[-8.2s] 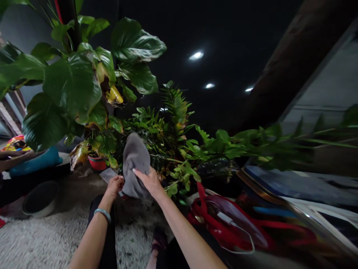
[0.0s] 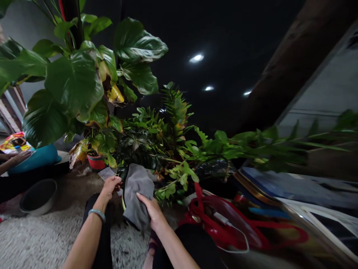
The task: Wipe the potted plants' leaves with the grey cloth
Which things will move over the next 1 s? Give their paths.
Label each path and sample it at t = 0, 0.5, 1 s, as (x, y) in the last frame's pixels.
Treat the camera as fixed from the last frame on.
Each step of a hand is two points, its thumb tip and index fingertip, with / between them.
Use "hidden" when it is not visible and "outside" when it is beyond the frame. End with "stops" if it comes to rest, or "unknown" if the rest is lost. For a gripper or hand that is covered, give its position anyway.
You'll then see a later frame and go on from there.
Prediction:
grey cloth: (138, 194) (129, 191) (139, 187)
right hand: (137, 192)/(136, 193) (131, 192)/(130, 190) (138, 186)/(137, 184)

